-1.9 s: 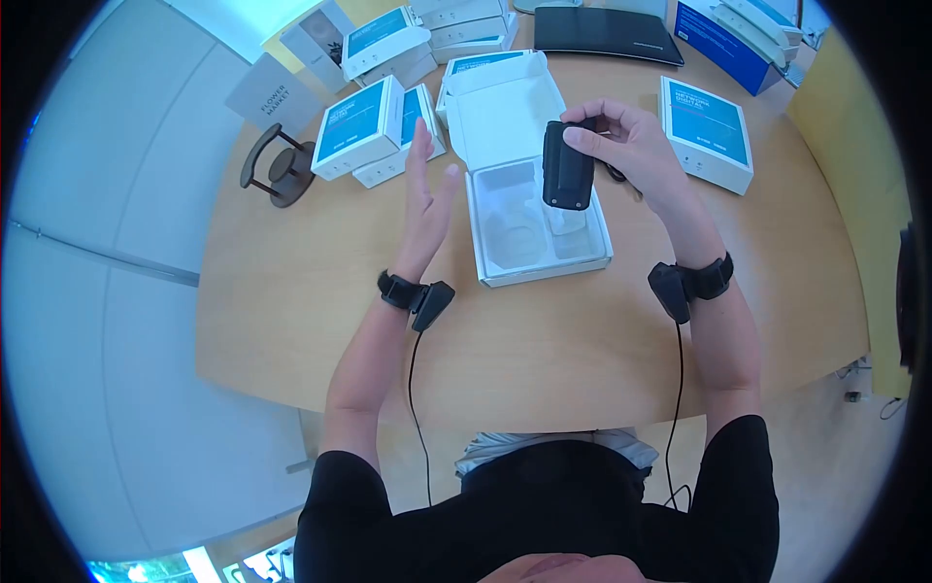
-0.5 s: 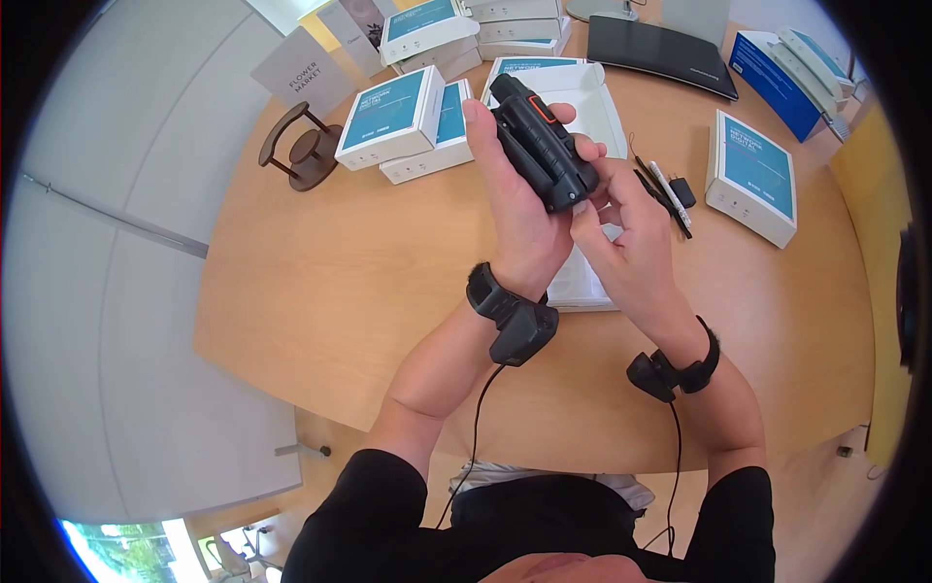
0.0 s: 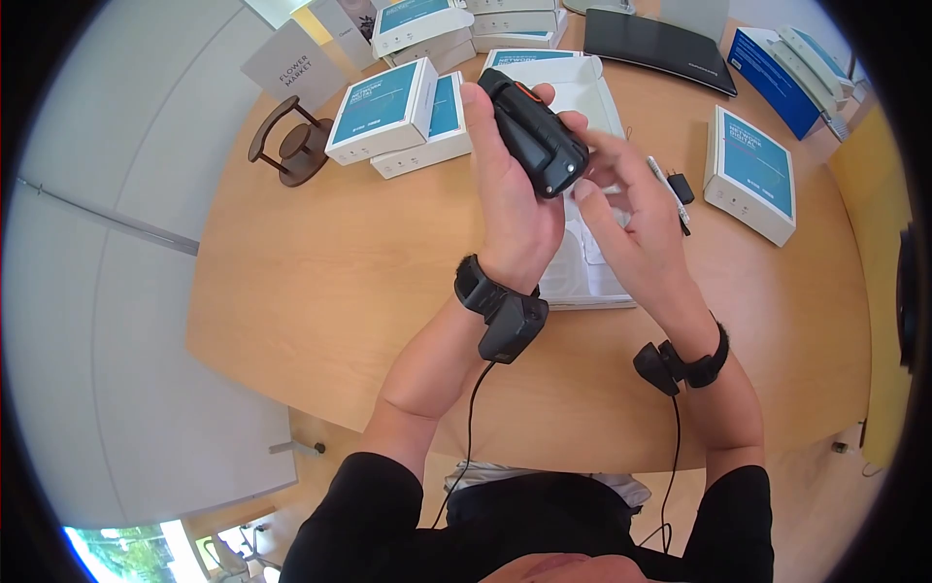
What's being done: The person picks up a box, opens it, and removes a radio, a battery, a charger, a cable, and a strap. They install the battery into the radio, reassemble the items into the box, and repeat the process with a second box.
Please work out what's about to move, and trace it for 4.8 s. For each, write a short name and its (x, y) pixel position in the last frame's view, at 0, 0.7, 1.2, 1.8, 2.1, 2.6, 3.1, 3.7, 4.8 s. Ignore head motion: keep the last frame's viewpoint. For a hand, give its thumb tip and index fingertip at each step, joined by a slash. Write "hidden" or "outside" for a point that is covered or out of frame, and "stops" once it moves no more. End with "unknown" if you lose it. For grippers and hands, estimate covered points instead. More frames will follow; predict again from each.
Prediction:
black handheld radio: (539, 125) (491, 105) (532, 89) (565, 107) (590, 122) (603, 130) (573, 120) (553, 131) (552, 124)
black battery with belt clip: (529, 140) (592, 166) (584, 139) (580, 141) (590, 157) (601, 150) (573, 133) (542, 144) (587, 158)
left hand: (457, 91)/(535, 94) (429, 91)/(481, 69) (459, 88)/(537, 52) (611, 122)/(542, 43) (630, 134)/(585, 63) (638, 151)/(608, 87) (533, 74)/(593, 90) (462, 96)/(558, 101) (537, 94)/(565, 99)
right hand: (578, 193)/(577, 144) (608, 202)/(606, 140) (592, 183)/(603, 115) (580, 203)/(605, 108) (584, 212)/(619, 66) (586, 210)/(605, 83) (581, 190)/(620, 87) (579, 196)/(580, 195) (580, 195)/(591, 126)

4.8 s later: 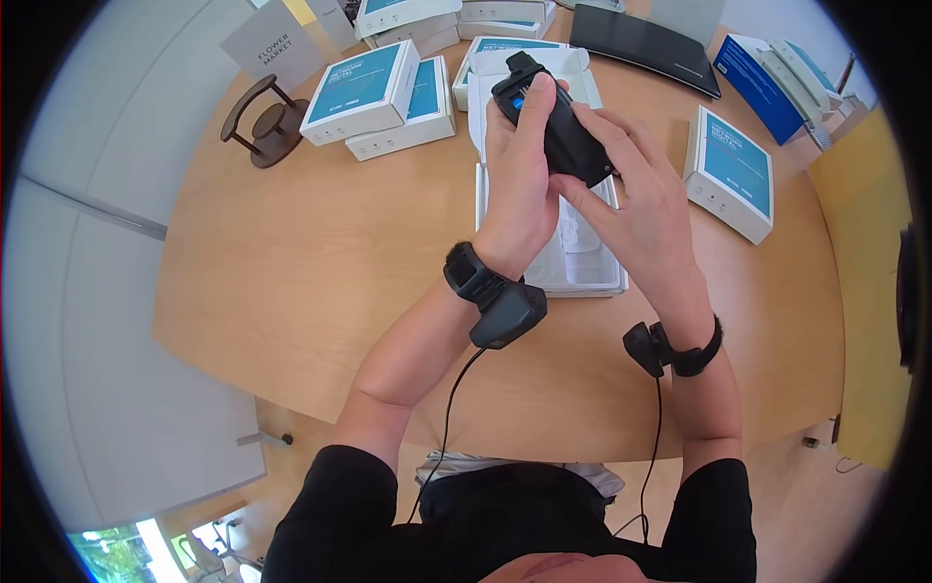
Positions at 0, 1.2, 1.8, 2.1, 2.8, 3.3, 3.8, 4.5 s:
black handheld radio: (542, 108) (550, 81) (563, 93) (600, 117) (601, 125) (600, 127) (609, 149) (595, 216)
black battery with belt clip: (575, 143) (586, 137) (575, 146) (595, 169) (596, 148) (596, 144) (610, 159) (599, 219)
left hand: (530, 75)/(556, 85) (516, 72)/(554, 42) (603, 113)/(552, 37) (623, 143)/(608, 76) (632, 150)/(612, 75) (632, 153)/(608, 86) (616, 115)/(610, 105) (495, 189)/(492, 168)
right hand: (565, 180)/(582, 111) (575, 177)/(606, 109) (587, 197)/(619, 84) (573, 227)/(618, 64) (573, 202)/(613, 82) (576, 200)/(613, 92) (590, 202)/(611, 87) (594, 266)/(598, 172)

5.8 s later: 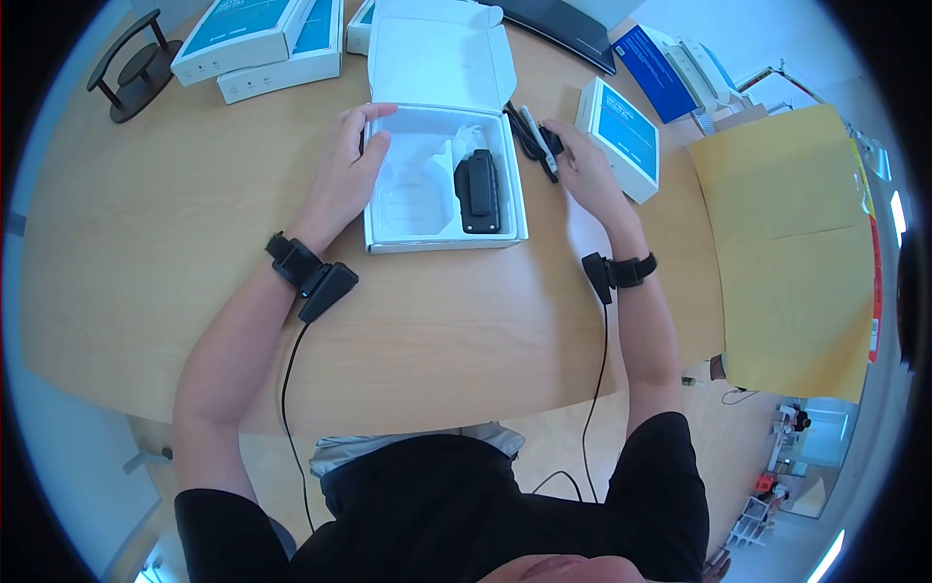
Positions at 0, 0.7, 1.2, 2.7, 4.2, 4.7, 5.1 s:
black charger plug: (550, 140) (493, 154) (409, 208) stops
bundled black cable: (524, 136) (524, 136) (524, 136) (426, 138) (418, 140) stops
black antenna: (537, 150) (537, 150) (537, 150) hidden (541, 103) (442, 137) (447, 147)
right hand: (562, 152)/(553, 124) (497, 172)/(506, 147) (414, 221)/(425, 202) (468, 132)/(468, 127) (545, 119)/(547, 117) (467, 132)/(469, 132) (548, 109)/(549, 108)

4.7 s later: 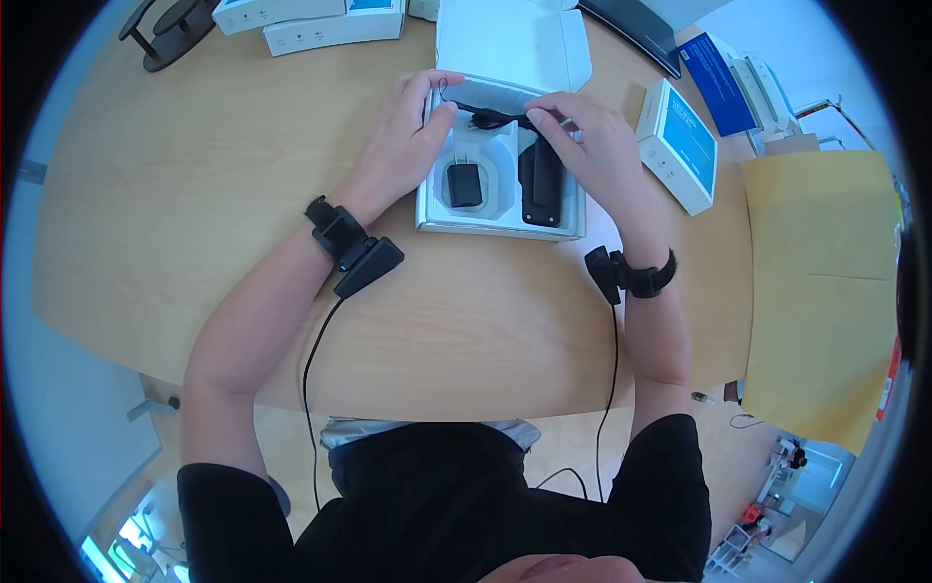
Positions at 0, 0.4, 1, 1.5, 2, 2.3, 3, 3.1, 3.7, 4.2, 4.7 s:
strap in white wrapper: (609, 140) (609, 140) (614, 100) (499, 121) (493, 115) (493, 115) (493, 115) (493, 115) (493, 115) hidden hidden
left hand: (450, 105)/(454, 81) (449, 107)/(457, 85) (444, 86)/(423, 42) (441, 100)/(425, 60) (436, 95)/(429, 62) (436, 96)/(437, 61) (435, 20)/(439, 17) (443, 37)/(441, 19) (418, 78)/(436, 62) (439, 73)/(451, 67) (456, 101)/(444, 69)
right hand: (538, 116)/(539, 116) (620, 105)/(619, 103) (620, 113)/(617, 95) (528, 117)/(516, 103) (598, 87)/(575, 81) (603, 80)/(568, 85) (598, 90)/(562, 85) (603, 98)/(569, 83) (611, 123)/(576, 97) (608, 120)/(573, 99) (578, 127)/(573, 97)

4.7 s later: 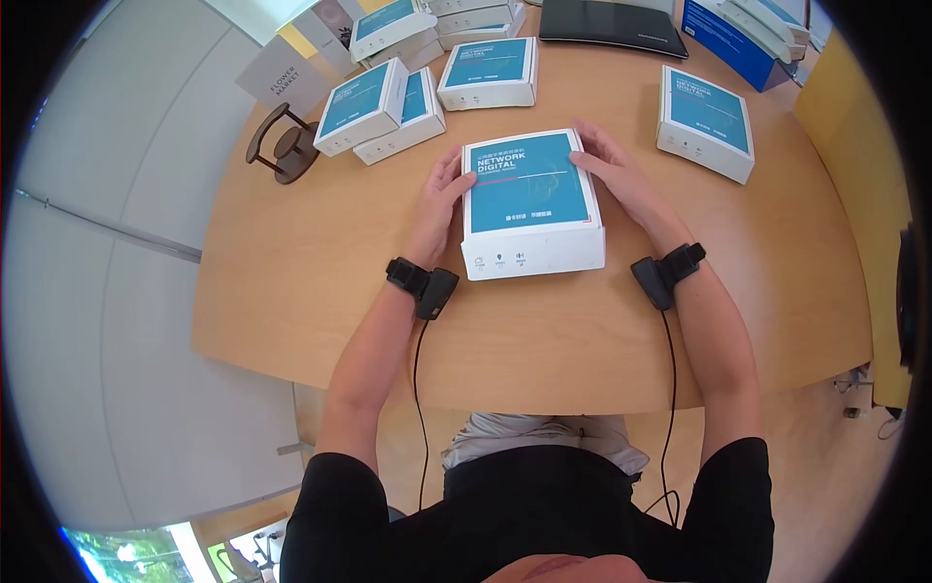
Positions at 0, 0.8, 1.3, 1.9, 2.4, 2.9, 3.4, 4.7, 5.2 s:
white and teal cardboard box: (530, 201) (534, 187) (544, 181) (493, 150) (498, 159) stops
left hand: (472, 171)/(467, 149) (462, 162)/(458, 131) (506, 207)/(496, 148) (464, 161)/(440, 136) (466, 159)/(442, 126) (459, 161)/(437, 129) (464, 162)/(445, 131) (437, 159)/(445, 123) (401, 125)/(440, 102)
right hand: (572, 151)/(574, 126) (576, 139)/(583, 117) (588, 134)/(563, 149) (599, 112)/(573, 93) (556, 160)/(562, 107) (552, 163)/(556, 114) (576, 107)/(556, 89) (559, 154)/(562, 111) (554, 148)/(560, 106)

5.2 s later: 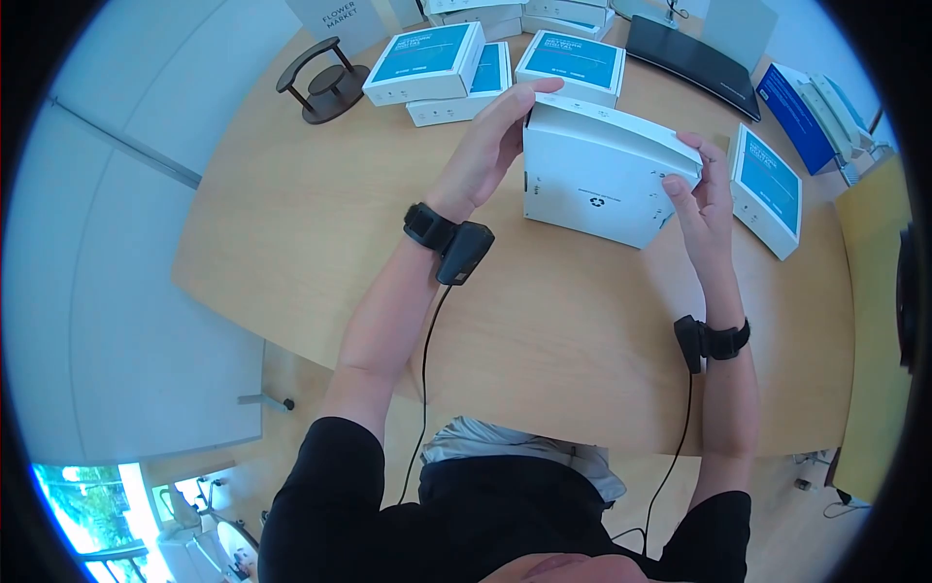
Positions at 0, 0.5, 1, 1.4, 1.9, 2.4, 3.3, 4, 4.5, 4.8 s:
white and teal cardboard box: (604, 169) (607, 171) (607, 172) (607, 172) (606, 173) (604, 174) (683, 125) (786, 172) stops
left hand: (525, 89)/(559, 83) (521, 101)/(564, 90) (519, 77)/(557, 90) (536, 89)/(556, 87) (523, 87)/(564, 88) (565, 125)/(570, 106) (630, 217)/(629, 114) (567, 193)/(562, 135) stops

